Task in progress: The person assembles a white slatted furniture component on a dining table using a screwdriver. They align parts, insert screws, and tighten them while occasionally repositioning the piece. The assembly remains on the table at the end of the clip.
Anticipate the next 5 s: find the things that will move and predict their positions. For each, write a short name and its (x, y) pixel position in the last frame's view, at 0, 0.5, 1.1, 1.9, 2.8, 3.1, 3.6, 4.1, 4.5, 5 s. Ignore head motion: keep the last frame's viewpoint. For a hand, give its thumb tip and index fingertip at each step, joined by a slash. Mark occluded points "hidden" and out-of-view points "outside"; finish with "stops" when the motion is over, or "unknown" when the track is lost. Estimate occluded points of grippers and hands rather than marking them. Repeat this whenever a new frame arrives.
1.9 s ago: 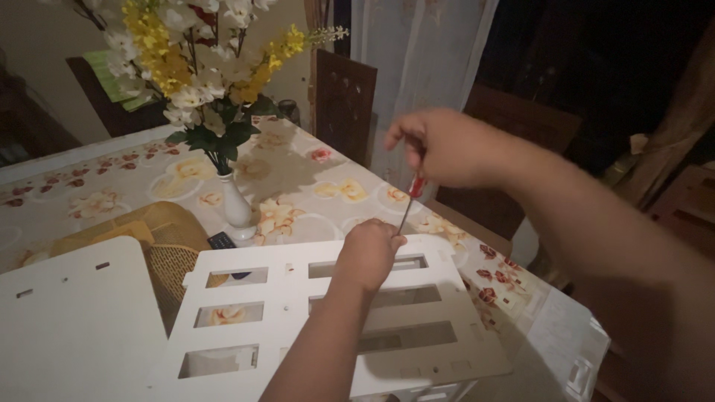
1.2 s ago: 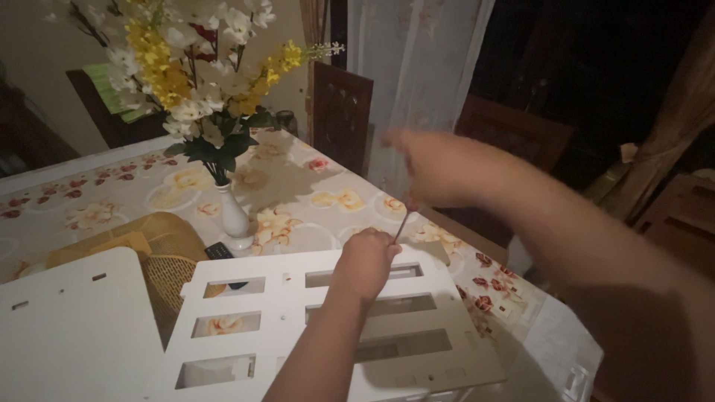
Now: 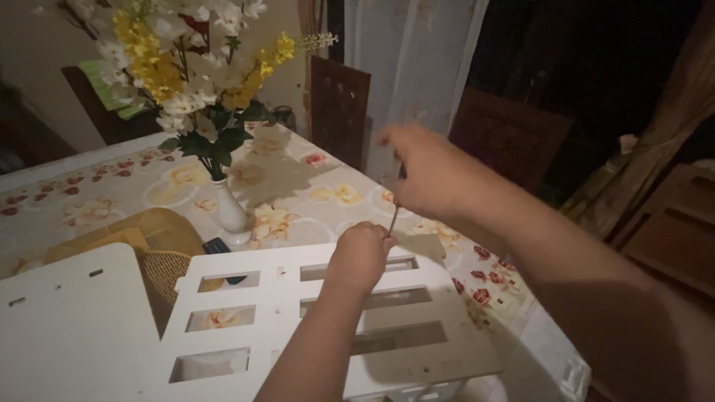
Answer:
red-handled screwdriver: (399, 201) (419, 194) (416, 181) (405, 184) (407, 184) (409, 186) (410, 182) (409, 188) (414, 189) (418, 192)
right hand: (392, 182)/(386, 139) (425, 176)/(420, 134) (417, 146)/(430, 138) (402, 150)/(424, 124) (403, 162)/(401, 145) (401, 151)/(399, 132) (413, 150)/(413, 130) (404, 145)/(416, 122) (419, 165)/(410, 155) (403, 145)/(428, 124)

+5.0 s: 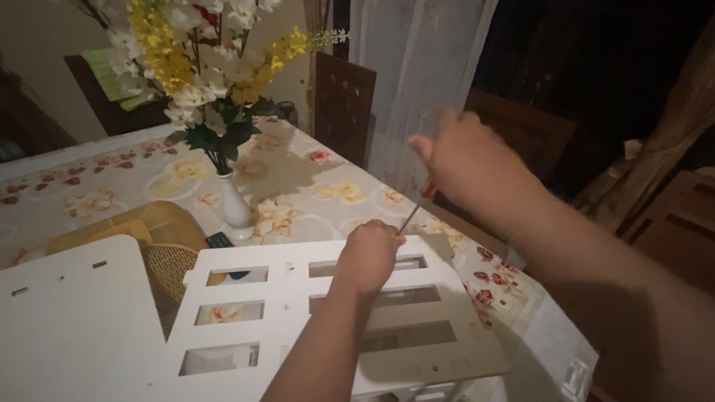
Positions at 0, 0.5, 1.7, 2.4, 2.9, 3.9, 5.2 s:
red-handled screwdriver: (428, 191) (420, 188) (428, 194) (422, 192) (425, 213) outside outside
white slatted panel with tabs: (313, 318) (313, 316) (312, 317) (312, 317) (309, 316) (340, 282) (340, 282)
left hand: (401, 239)/(396, 241) (403, 238)/(398, 240) (402, 239)/(395, 240) (402, 239)/(397, 240) (399, 237)/(392, 239) outside outside
right hand: (415, 143)/(441, 123) (420, 176)/(404, 139) (422, 159)/(440, 129) (409, 151)/(435, 134) (443, 205)/(435, 191) outside outside

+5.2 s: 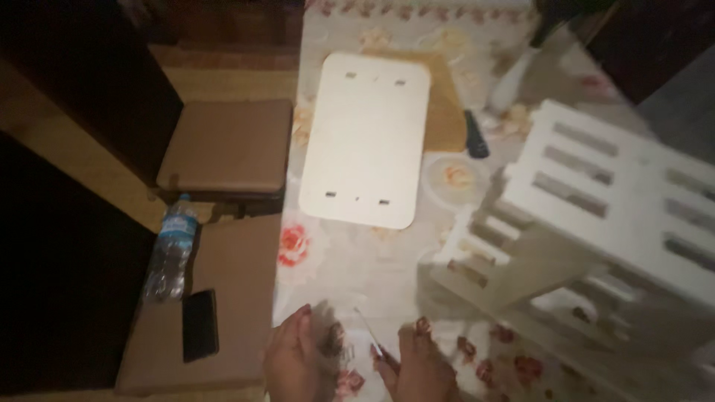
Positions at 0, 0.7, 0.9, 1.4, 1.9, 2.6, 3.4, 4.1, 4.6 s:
red-handled screwdriver: (378, 348) (410, 318) (410, 318) hidden hidden hidden hidden hidden hidden
white slatted panel with tabs: (631, 207) (641, 227) (646, 224) (639, 213) (631, 210) (597, 205) (583, 205) (597, 206) (607, 208)
white slatted rack frame: (570, 285) (550, 316) (544, 311) (544, 301) (543, 294) (530, 287) (527, 289) (529, 288) (533, 285)
left hand: (309, 321)/(307, 310) (634, 285)/(627, 252) (639, 271)/(645, 246) (605, 248)/(612, 239) (596, 250)/(591, 242) outside/(710, 312) outside outside outside
right hand: (381, 361)/(404, 323) (665, 280)/(667, 223) (672, 277)/(656, 215) (648, 263)/(637, 197) (635, 261)/(625, 198) outside outside outside outside

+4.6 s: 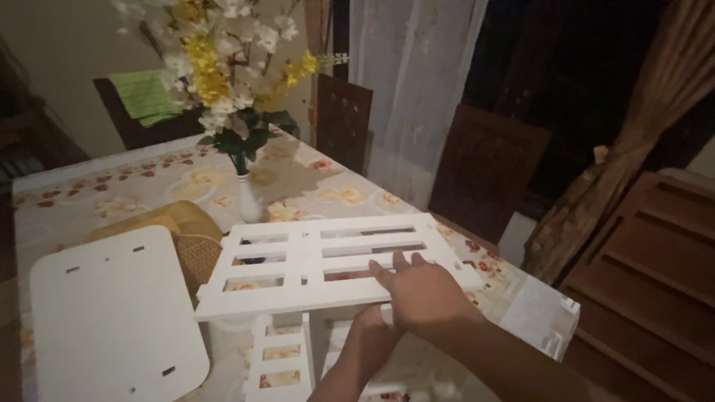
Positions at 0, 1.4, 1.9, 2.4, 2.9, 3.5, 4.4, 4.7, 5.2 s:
white slatted panel with tabs: (334, 261) (330, 257) (331, 263) (339, 259) (344, 249) (96, 269) (111, 321) (123, 317) (128, 325)
white slatted rack frame: (330, 348) (317, 327) (296, 331) hidden hidden (342, 293) stops
left hand: (409, 314)/(403, 297) (182, 302)/(192, 301) (278, 268)/(270, 265) (276, 254)/(272, 260) (161, 250)/(236, 238) outside outside outside outside
right hand: (394, 315)/(369, 258) (316, 213)/(320, 212) (269, 218)/(292, 220) (267, 207)/(297, 223) (241, 204)/(277, 206) (85, 245)/(124, 167) (177, 334)/(182, 315) (184, 340)/(195, 311) (188, 349)/(204, 312)

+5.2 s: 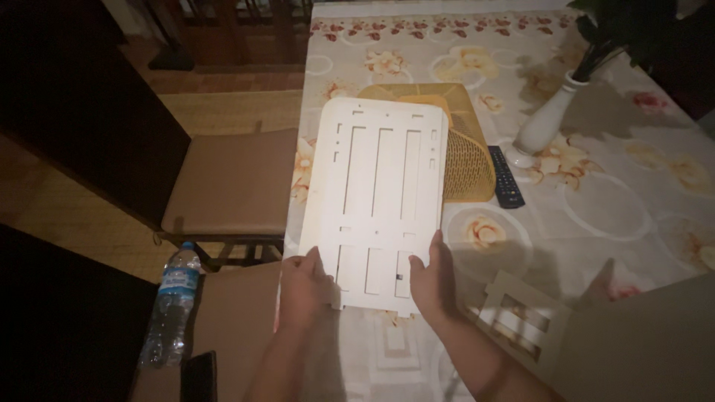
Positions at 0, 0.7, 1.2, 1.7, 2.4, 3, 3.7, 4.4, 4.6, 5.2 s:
white slatted rack frame: (614, 341) (614, 341) (675, 392) (617, 359) (601, 347) (595, 322) (582, 314) (562, 294) (559, 296) (579, 263)
left hand: (329, 272)/(313, 249) (420, 298)/(400, 265) outside/(611, 368) outside/(554, 387) outside/(565, 387) (652, 352)/(604, 333) (653, 308)/(600, 300) (529, 276)/(492, 277) (566, 251)/(520, 244) (644, 178)/(584, 156)
right hand: (411, 258)/(439, 232) (460, 311)/(491, 258) outside outside outside outside outside outside outside outside

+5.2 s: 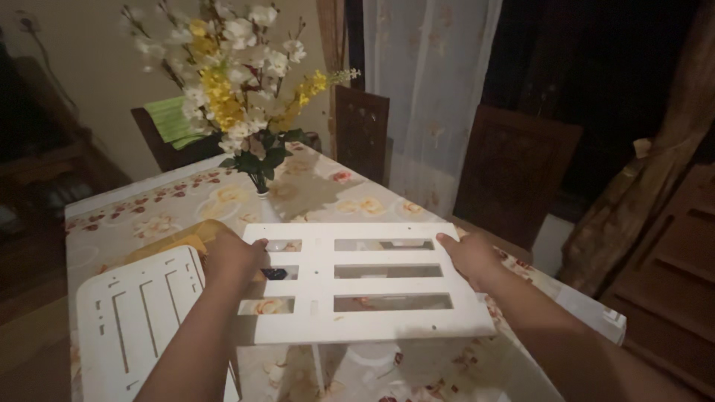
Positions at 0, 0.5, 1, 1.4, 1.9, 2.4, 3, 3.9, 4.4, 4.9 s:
red-handled screwdriver: hidden hidden hidden outside outside (176, 397) (303, 210) (288, 224) (276, 235) (286, 229)
white slatted rack frame: (357, 293) (356, 303) (346, 292) (398, 278) (398, 278) (398, 278) (355, 298) (345, 299) (349, 303) (351, 309)
left hand: (265, 242)/(236, 246) (266, 253)/(248, 272) (230, 285)/(210, 279) outside outside outside (313, 255)/(309, 249) (300, 267)/(297, 265) (300, 272)/(298, 272) (304, 273)/(302, 273)
right hand: (438, 233)/(448, 252) (423, 232)/(446, 251) (372, 245)/(397, 218) outside outside (194, 396)/(214, 373) (295, 187)/(296, 168) (284, 203)/(276, 177) (258, 207)/(257, 203) (260, 184)/(267, 198)

